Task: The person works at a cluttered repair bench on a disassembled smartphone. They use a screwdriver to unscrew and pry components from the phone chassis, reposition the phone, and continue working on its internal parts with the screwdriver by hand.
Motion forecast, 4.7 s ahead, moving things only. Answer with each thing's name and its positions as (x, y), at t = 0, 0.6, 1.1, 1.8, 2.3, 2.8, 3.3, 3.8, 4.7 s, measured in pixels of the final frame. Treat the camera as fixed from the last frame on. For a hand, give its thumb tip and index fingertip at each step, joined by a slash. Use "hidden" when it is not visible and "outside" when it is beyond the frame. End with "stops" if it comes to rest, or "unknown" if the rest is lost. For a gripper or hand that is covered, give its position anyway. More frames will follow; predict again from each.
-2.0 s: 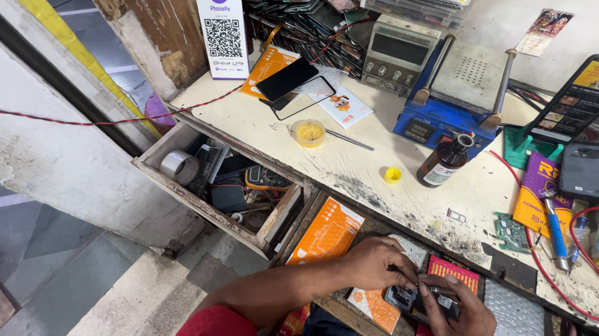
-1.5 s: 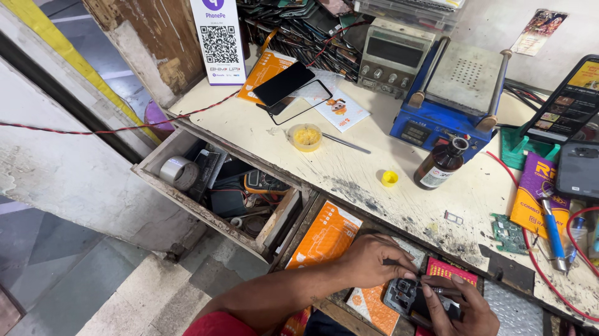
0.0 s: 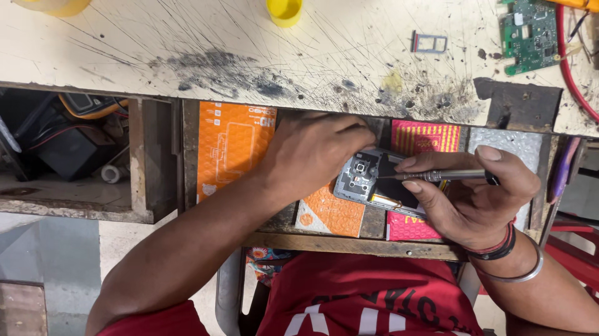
silver precision screwdriver: (440, 175) (400, 193) (374, 190) (358, 204) (356, 200) hidden hidden hidden hidden
disassembled smartphone chassis: (393, 185) (390, 176) (383, 169) (387, 172) (394, 166) (399, 164) (411, 169) (413, 176) (417, 182)
left hand: (353, 144)/(367, 141) (347, 137)/(351, 133) (341, 134)/(348, 126) (340, 137)/(347, 129) (350, 135)/(354, 128) (356, 133)/(355, 128) (361, 137)/(363, 135) (359, 141)/(366, 139) (363, 147)/(369, 145)
right hand: (410, 185)/(480, 153) (382, 204)/(417, 171) (360, 204)/(386, 175) (353, 228)/(347, 223) (353, 221)/(348, 216) (365, 223)/(354, 215) (378, 228)/(360, 225) (376, 243)/(362, 239) outside/(566, 305)

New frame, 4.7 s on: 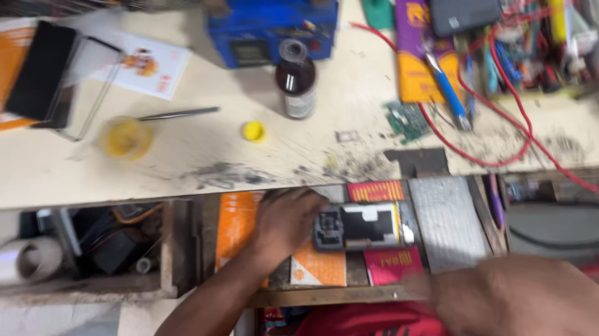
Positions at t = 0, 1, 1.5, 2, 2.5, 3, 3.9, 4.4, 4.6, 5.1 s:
silver precision screwdriver: hidden (378, 199) (375, 201) (400, 209) (417, 207) (411, 210) (401, 210) (400, 209) (400, 207) (433, 191)
disassembled smartphone chassis: (363, 226) (342, 228) (340, 230) (356, 241) (366, 235) (367, 229) (363, 233) (361, 236) (359, 238) (358, 223)
left hand: (320, 207)/(323, 205) (339, 218)/(338, 211) (333, 218)/(338, 210) (354, 229)/(356, 220) (361, 218)/(364, 212) (359, 214)/(361, 211) (364, 227)/(366, 210) (367, 234)/(370, 201) (368, 241)/(368, 198) (356, 218)/(356, 199)
right hand: (439, 295)/(430, 277) (370, 197)/(370, 188) (365, 198)/(364, 189) (393, 200)/(393, 192) (417, 201)/(417, 202) (406, 210)/(406, 204) (391, 209)/(392, 203) (391, 209)/(392, 203) (389, 203)/(390, 199) (429, 192)/(460, 163)

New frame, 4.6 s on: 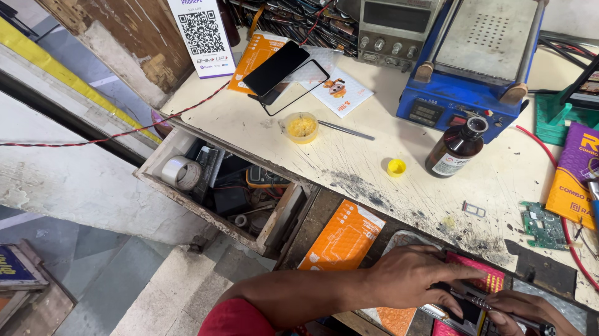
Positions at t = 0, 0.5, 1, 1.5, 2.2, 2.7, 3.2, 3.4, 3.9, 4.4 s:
silver precision screwdriver: (497, 310) (555, 309) (571, 329) (564, 323) (555, 328) (543, 322) (529, 330) (521, 328) (528, 332) (540, 335)
disassembled smartphone chassis: (450, 306) (453, 293) (458, 293) (461, 298) (459, 296) (458, 294) (459, 298) (457, 298) (459, 302) (461, 305)
left hand: (458, 315)/(478, 275) (453, 288)/(460, 270) (445, 324)/(476, 285) (447, 325)/(477, 281) (447, 321)/(476, 279) (446, 320)/(473, 279) (450, 326)/(478, 284) (448, 326)/(475, 283) (451, 329)/(479, 285) (454, 335)/(482, 288)
right hand: (486, 299)/(488, 296) (549, 307)/outside (553, 326)/outside (552, 319)/outside (544, 322)/(588, 319) (532, 324)/(558, 318) outside/(543, 326) outside/(538, 322) outside/(545, 323) outside/(556, 322)

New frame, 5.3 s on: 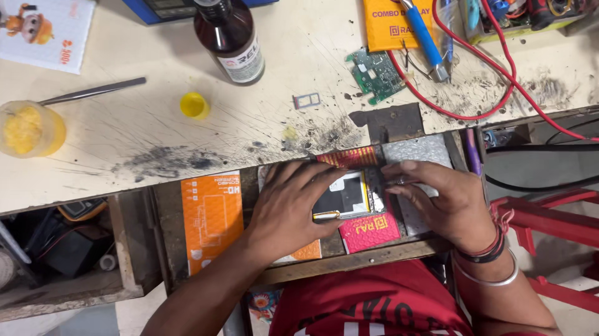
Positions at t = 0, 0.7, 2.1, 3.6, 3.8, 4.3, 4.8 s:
silver precision screwdriver: (398, 181) (406, 166) (392, 169) outside outside (334, 0) (369, 58)
left hand: (336, 225)/(340, 168) (337, 219)/(341, 163) (337, 220)/(337, 164) (323, 222)/(321, 158) (321, 226)/(319, 163) (316, 227)/(314, 167) (307, 186)/(301, 167)
right hand: (398, 188)/(409, 159) (394, 176)/(420, 146) (387, 178)/(394, 155) outside outside (341, 0)/outside (372, 62)/(392, 55)

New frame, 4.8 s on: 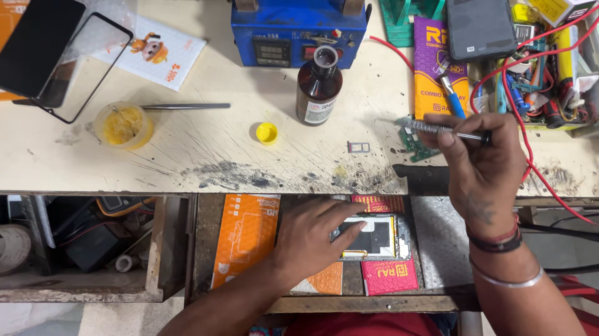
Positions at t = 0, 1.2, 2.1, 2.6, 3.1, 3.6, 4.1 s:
silver precision screwdriver: (442, 131) (405, 150) (393, 153) (393, 154) (402, 152) (410, 155) (411, 159)
left hand: (362, 226)/(359, 208) (348, 171)/(342, 162) (343, 170)/(339, 160) (345, 172)/(338, 163) (347, 168)/(340, 157) (356, 164)/(350, 157) (358, 167)/(351, 161)
right hand: (444, 134)/(462, 132) (418, 140)/(421, 143) (400, 126)/(390, 128) (399, 135)/(391, 135) (415, 146)/(420, 147) (421, 156)/(435, 147) (419, 161)/(432, 150)

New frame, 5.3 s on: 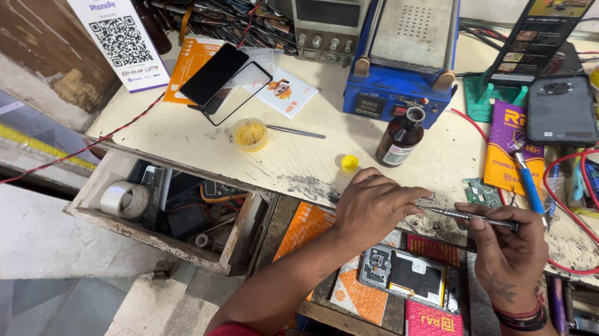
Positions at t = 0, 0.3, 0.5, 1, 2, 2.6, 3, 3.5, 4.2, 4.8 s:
silver precision screwdriver: (468, 217) (470, 218) (471, 219) (479, 219) (522, 286) (523, 293) (509, 279) (499, 270) (472, 265) (475, 269)
left hand: (421, 214)/(427, 192) (423, 216)/(430, 193) (420, 215)/(428, 191) (424, 229)/(429, 183) (428, 205)/(443, 189) (430, 206)/(439, 195) (428, 202)/(437, 194) (425, 201)/(435, 194) (424, 201)/(434, 192) (406, 195)/(419, 189)
right hand: (477, 219)/(494, 214) (479, 222)/(495, 217) (480, 222)/(497, 217) (483, 219)/(495, 218) (526, 280)/(528, 282) (525, 295)/(567, 293) (510, 280)/(548, 275) (499, 273)/(531, 265) (476, 271)/(487, 256) (471, 276)/(484, 256)

